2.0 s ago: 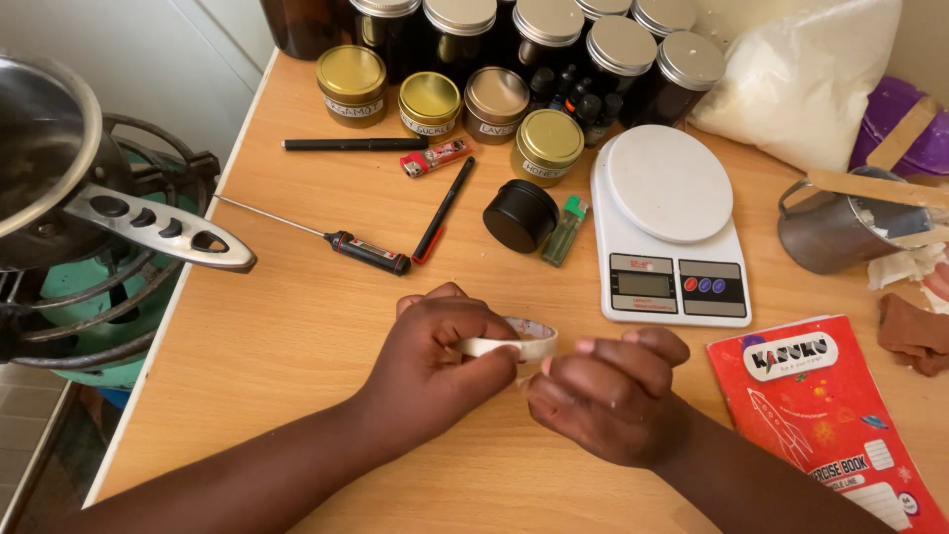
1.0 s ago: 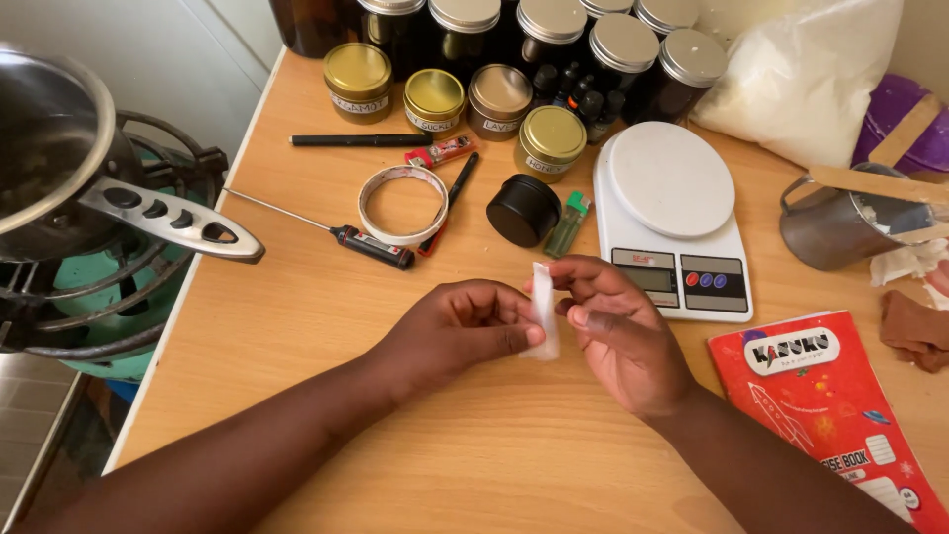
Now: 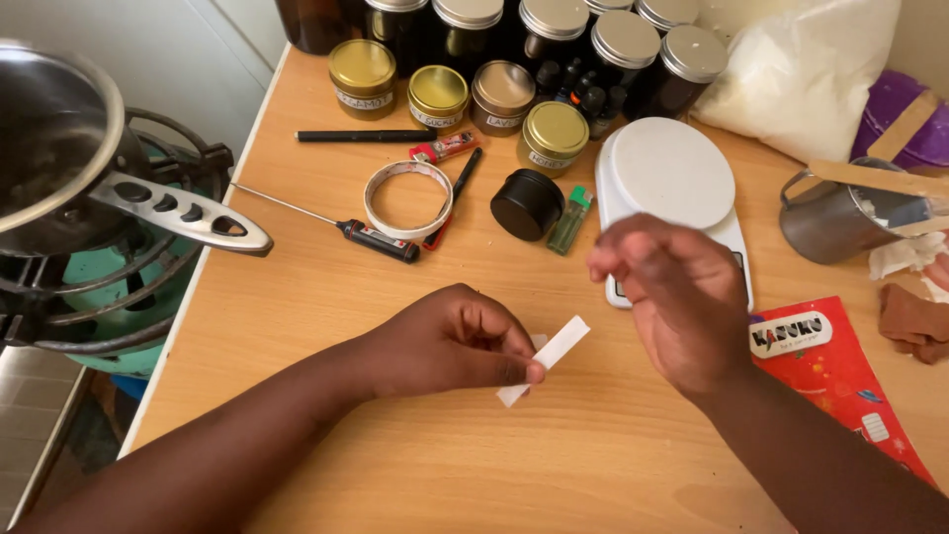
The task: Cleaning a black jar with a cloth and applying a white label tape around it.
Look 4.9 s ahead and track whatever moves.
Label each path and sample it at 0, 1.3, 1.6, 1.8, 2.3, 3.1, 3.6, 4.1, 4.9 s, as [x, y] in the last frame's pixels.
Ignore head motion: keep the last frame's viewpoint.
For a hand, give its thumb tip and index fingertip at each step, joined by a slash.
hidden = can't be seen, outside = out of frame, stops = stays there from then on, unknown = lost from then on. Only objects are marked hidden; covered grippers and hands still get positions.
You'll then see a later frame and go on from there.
white tape strip: [543, 360] [527, 270] [529, 247] [531, 246] [535, 247] [525, 253] [527, 256] [527, 259] [529, 264]
small black jar: [528, 205] [528, 205] [528, 205] [528, 205] [528, 205] [522, 255] [522, 258] stops
left hand: [534, 385]/[536, 386] [501, 297]/[504, 280] [491, 262]/[492, 252] [495, 258]/[487, 256] [500, 257]/[491, 257] [492, 259]/[488, 261] [492, 263]/[489, 264] [491, 269]/[490, 269] [517, 292]/[502, 244]
right hand: [626, 245]/[606, 245] [558, 273]/[550, 258] [576, 251]/[567, 239] [572, 244]/[568, 221] [577, 235]/[574, 235] [567, 245]/[564, 245] [565, 249]/[563, 246] [569, 262]/[569, 254] [568, 261]/[569, 249]

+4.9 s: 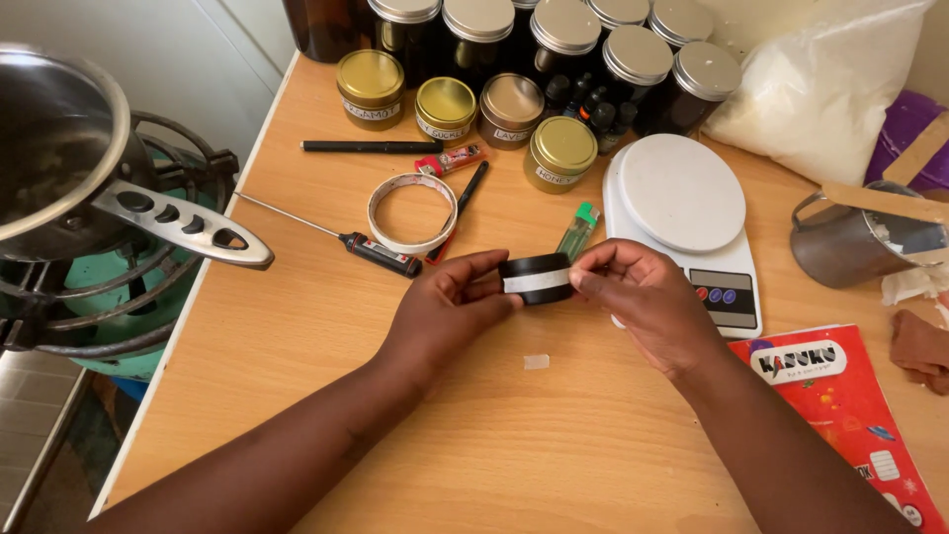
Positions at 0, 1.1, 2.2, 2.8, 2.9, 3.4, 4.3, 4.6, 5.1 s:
white tape strip: [537, 280] [556, 282] [550, 323] [534, 270] [509, 254] [536, 318] [549, 302] hidden hidden
small black jar: [537, 279] [549, 275] [539, 301] [537, 276] [514, 276] [531, 316] [563, 301] stops
black marker pen: [372, 147] [372, 147] [372, 147] [372, 147] [372, 147] [372, 147] [423, 71] [529, 261] [552, 326]
left hand: [524, 309]/[510, 259] [526, 290]/[521, 256] [538, 345]/[530, 288] [524, 317]/[513, 269] [509, 300]/[495, 278] [528, 347]/[517, 299] [535, 336]/[510, 262] [535, 335]/[505, 323] [522, 360]/[543, 339]
right hand: [577, 279]/[578, 266] [595, 259]/[546, 256] [530, 332]/[523, 269] [583, 282]/[556, 275] [575, 288]/[552, 283] [560, 218]/[547, 216] [419, 67]/[406, 59] [535, 253]/[517, 243] [554, 314]/[526, 328]

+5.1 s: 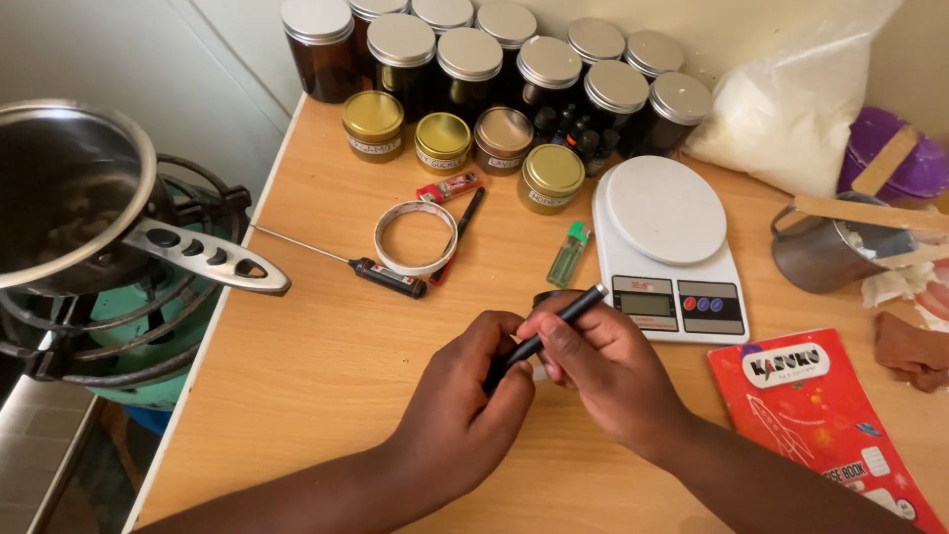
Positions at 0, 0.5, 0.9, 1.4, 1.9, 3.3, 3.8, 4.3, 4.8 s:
small black jar: [550, 304] [550, 304] [550, 304] [550, 304] [544, 327] [533, 291] [535, 274] stops
black marker pen: [547, 334] [552, 326] [612, 260] [638, 292] [615, 292] [649, 273] [647, 285] [647, 296] [648, 299]
left hand: [521, 366]/[540, 346] [539, 352]/[536, 335] [466, 322]/[485, 282] [473, 332]/[494, 279] [516, 357]/[541, 297] [534, 311]/[533, 272] [539, 307]/[540, 263] stops
right hand: [549, 323]/[524, 337] [563, 317]/[542, 334] [628, 287]/[616, 260] [613, 293]/[647, 288] [628, 291]/[598, 276] [571, 278]/[575, 272] [577, 278]/[580, 292] [569, 285]/[576, 297] [568, 286]/[578, 301]

